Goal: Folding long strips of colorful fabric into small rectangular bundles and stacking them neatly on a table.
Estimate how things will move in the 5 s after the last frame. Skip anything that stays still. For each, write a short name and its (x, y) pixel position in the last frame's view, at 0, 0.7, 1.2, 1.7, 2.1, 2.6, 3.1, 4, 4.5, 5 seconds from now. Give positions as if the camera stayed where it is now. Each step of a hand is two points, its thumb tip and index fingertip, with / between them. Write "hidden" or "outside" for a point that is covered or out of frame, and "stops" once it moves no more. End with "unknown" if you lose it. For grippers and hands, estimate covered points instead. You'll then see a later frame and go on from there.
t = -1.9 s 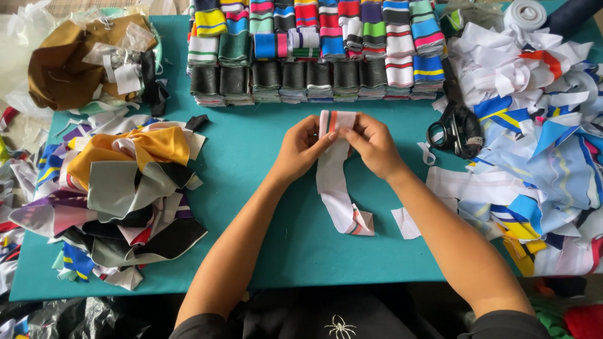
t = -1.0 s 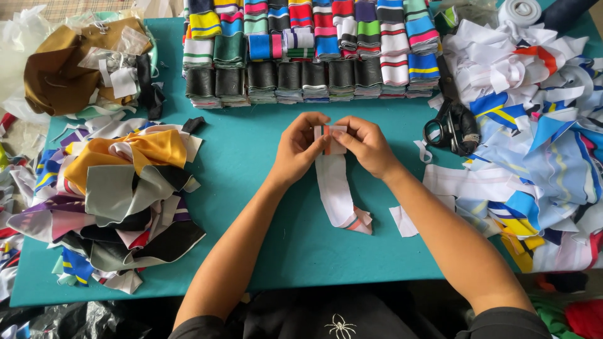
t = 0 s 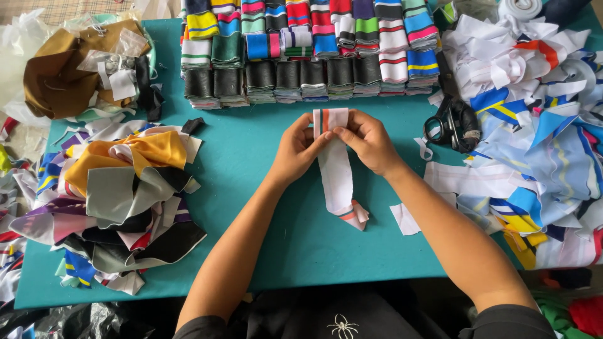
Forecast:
white fabric strip with orange and dark stripes: (335, 162) (335, 167) (334, 165) (334, 163) (334, 159) (334, 159) (335, 155) (336, 153) (345, 136) (336, 142)
left hand: (335, 133)/(330, 126) (317, 126)/(328, 127) (330, 131)/(327, 120) (330, 129)/(327, 130) (331, 131)/(326, 129) (316, 130)/(324, 128) (327, 132)/(325, 116) (321, 126)/(328, 125) (342, 154)/(343, 136) (331, 133)/(331, 125)
right hand: (335, 124)/(332, 126) (345, 130)/(335, 126) (337, 124)/(330, 122) (333, 126)/(329, 127) (333, 126)/(332, 123) (345, 128)/(335, 123) (334, 129)/(329, 128) (350, 124)/(337, 117) (356, 107)/(353, 105) (339, 120)/(334, 115)

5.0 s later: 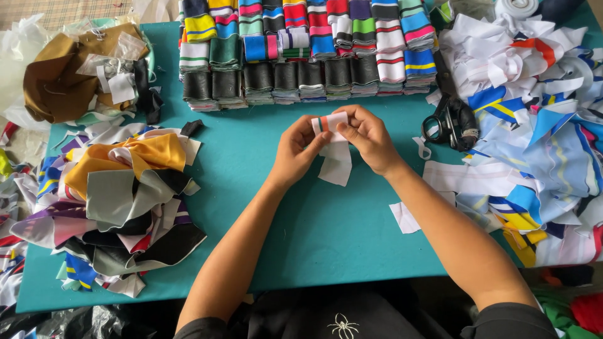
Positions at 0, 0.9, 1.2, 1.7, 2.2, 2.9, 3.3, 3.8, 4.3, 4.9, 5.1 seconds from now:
white fabric strip with orange and dark stripes: (334, 143) (333, 140) (333, 133) (333, 132) (328, 131) (334, 131) (335, 128) (287, 104) (200, 81) stops
left hand: (329, 135)/(329, 127) (329, 134)/(329, 126) (334, 134)/(334, 126) (318, 131)/(323, 130) (330, 134)/(321, 110) (327, 136)/(322, 130) (331, 134)/(323, 128) (281, 101)/(278, 91) (192, 71)/(191, 67) (185, 78)/(181, 75) (183, 78)/(180, 67)
right hand: (337, 121)/(332, 117) (346, 121)/(334, 110) (337, 127)/(334, 124) (342, 129)/(336, 124) (330, 137)/(330, 127) (340, 136)/(337, 127) (338, 135)/(335, 125) (337, 134)/(336, 123) (336, 135)/(335, 126) stops

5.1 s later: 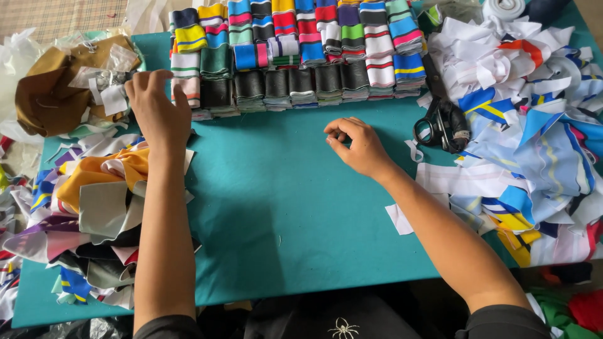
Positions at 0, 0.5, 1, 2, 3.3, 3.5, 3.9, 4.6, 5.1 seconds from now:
black fabric strip with grey underside: (106, 209) (106, 209) (106, 209) (221, 188) (317, 131) (314, 131) (309, 166) (319, 150) (314, 164)
yellow fabric piece: (111, 171) (111, 171) (116, 168) (237, 149) (159, 176) (165, 173) stops
left hand: (174, 87)/(171, 77) (199, 120)/(195, 125) (182, 144)/(177, 133) (198, 149)/(186, 135) (225, 124)/(208, 138) (285, 153)/(262, 137) (298, 154)/(296, 138) (330, 170)/(336, 148) (316, 147)/(310, 117)
right hand: (330, 140)/(326, 134) (330, 139)/(326, 134) (330, 141)/(327, 135) (330, 139)/(325, 135) (368, 103)/(363, 97) (364, 119)/(358, 96) (343, 137)/(331, 109) (339, 127)/(338, 120) (334, 127)/(327, 131)

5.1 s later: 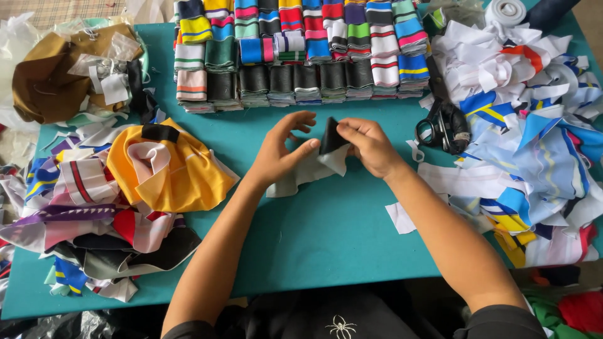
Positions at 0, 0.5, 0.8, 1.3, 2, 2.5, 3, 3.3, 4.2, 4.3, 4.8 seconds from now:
black fabric strip with grey underside: (322, 160) (333, 171) (329, 164) (323, 168) (324, 161) (329, 160) stops
left hand: (320, 144)/(315, 115) (330, 158)/(334, 161) (322, 138)/(316, 134) (324, 142)/(321, 125) (320, 132)/(312, 129) (322, 124)/(320, 125) (320, 124)/(319, 125) (320, 124)/(318, 127) (324, 124)/(323, 132) (325, 125)/(324, 131) (326, 124)/(325, 126)
right hand: (337, 126)/(330, 130) (339, 124)/(333, 131) (339, 122)/(336, 112) (327, 135)/(325, 140) (333, 129)/(326, 133) (336, 122)/(330, 123) (330, 120)/(322, 119) (332, 123)/(328, 122) stops

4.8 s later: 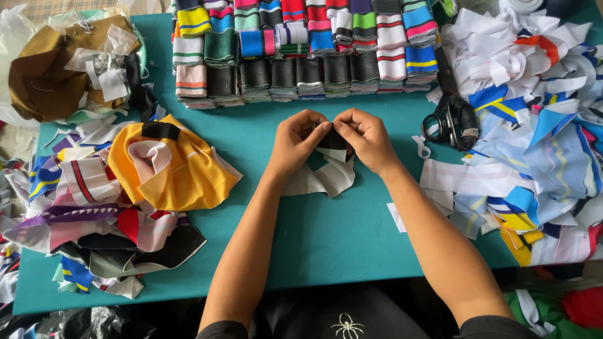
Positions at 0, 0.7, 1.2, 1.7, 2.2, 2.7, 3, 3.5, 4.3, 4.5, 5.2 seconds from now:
black fabric strip with grey underside: (334, 163) (333, 162) (333, 158) (335, 152) (333, 154) (333, 152) (337, 150) (334, 146) (326, 150) (328, 145) (326, 144)
left hand: (332, 123)/(331, 124) (330, 121)/(330, 126) (327, 120)/(329, 120) (329, 132)/(325, 133) (316, 125)/(323, 127) (327, 126)/(326, 115) (332, 129)/(331, 128) (335, 128)/(332, 128) (330, 127)/(328, 110) (333, 128)/(329, 125) (324, 125)/(325, 124)
right hand: (336, 121)/(332, 124) (338, 121)/(334, 124) (334, 128)/(333, 125) (339, 122)/(338, 119) (351, 123)/(338, 122) (346, 119)/(338, 107) (341, 119)/(340, 115) (336, 119)/(337, 120) (332, 124)/(328, 123) (339, 118)/(337, 118) (340, 120)/(338, 120)

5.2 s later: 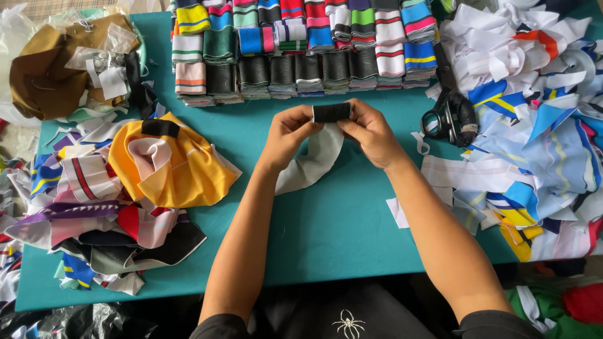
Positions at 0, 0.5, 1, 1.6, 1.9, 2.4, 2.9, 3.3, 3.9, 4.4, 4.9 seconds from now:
black fabric strip with grey underside: (326, 141) (322, 142) (324, 143) (326, 136) (328, 143) (326, 137) (330, 132) (328, 133) (328, 136) (330, 133) (331, 124)
left hand: (323, 122)/(325, 121) (324, 116)/(326, 108) (328, 119)/(325, 96) (332, 123)/(331, 115) (312, 118)/(325, 117) (324, 122)/(328, 112) (327, 121)/(325, 115) (322, 115)/(321, 115) (333, 118)/(336, 122) (331, 124)/(332, 123) (333, 120)/(334, 113)
right hand: (340, 118)/(338, 118) (348, 114)/(337, 94) (337, 117)/(335, 116) (337, 113)/(337, 112) (348, 118)/(337, 115) (341, 115)/(332, 91) (341, 111)/(335, 112) (332, 118)/(329, 120) (346, 105)/(341, 131) (340, 111)/(341, 121) (338, 119)/(337, 115)

